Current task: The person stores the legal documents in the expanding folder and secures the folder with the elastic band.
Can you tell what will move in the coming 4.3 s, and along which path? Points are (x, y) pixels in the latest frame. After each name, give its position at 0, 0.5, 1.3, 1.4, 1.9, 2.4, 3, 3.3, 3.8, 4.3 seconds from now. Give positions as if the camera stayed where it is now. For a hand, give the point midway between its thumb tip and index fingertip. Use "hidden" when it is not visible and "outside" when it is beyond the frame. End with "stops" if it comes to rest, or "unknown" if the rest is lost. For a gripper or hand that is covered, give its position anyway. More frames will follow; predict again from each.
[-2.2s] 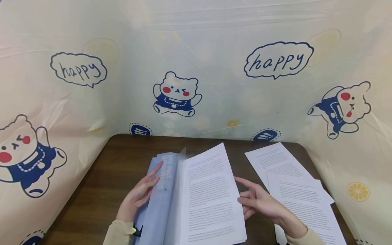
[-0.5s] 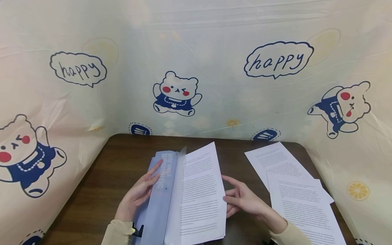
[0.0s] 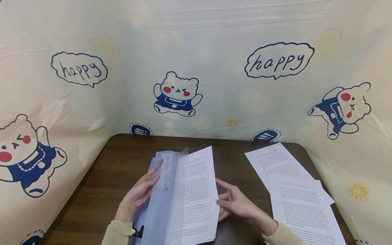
stack of printed documents: (194, 199) (193, 200) (191, 199) (190, 199) (188, 200) (185, 201) stops
right hand: (209, 191) (206, 189) (203, 189) (202, 189) (197, 190) (192, 192) (188, 193) (188, 194) (188, 196) (187, 201)

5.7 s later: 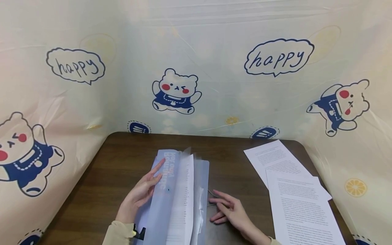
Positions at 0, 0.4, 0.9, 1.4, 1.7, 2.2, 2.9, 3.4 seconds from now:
right hand: (209, 198) (227, 190) (248, 186) (267, 181) (276, 182) (287, 183) (295, 187) (306, 191)

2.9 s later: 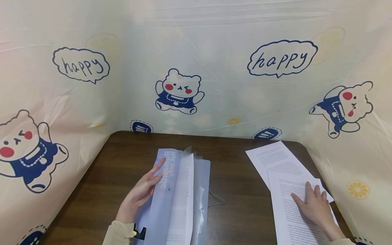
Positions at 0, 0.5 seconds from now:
right hand: (297, 189) (308, 192)

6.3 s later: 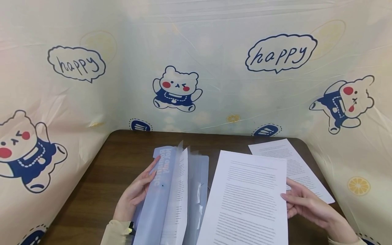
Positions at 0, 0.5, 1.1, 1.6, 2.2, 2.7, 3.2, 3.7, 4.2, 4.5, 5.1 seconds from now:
stack of printed documents: hidden hidden (231, 200) (222, 201) (224, 192) (213, 201) (208, 200) (209, 201) (205, 201) (203, 200) (202, 199)

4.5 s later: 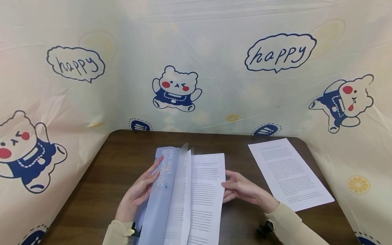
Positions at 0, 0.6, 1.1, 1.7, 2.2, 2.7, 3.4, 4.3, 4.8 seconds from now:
right hand: (211, 180) (205, 180) (200, 181) (194, 183) (192, 182) (192, 181) (208, 181) (252, 168) (273, 164)

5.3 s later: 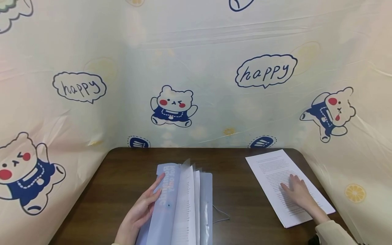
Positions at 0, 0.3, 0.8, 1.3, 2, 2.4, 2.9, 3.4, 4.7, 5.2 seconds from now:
stack of printed documents: (288, 185) (288, 185) (288, 185) (288, 185) (287, 183) (288, 183) (287, 183) (276, 184) (251, 180) (246, 185)
right hand: (283, 180) (284, 183) (289, 183) (297, 183) (300, 190) (301, 190) (299, 190) (293, 185) (270, 183) (265, 187)

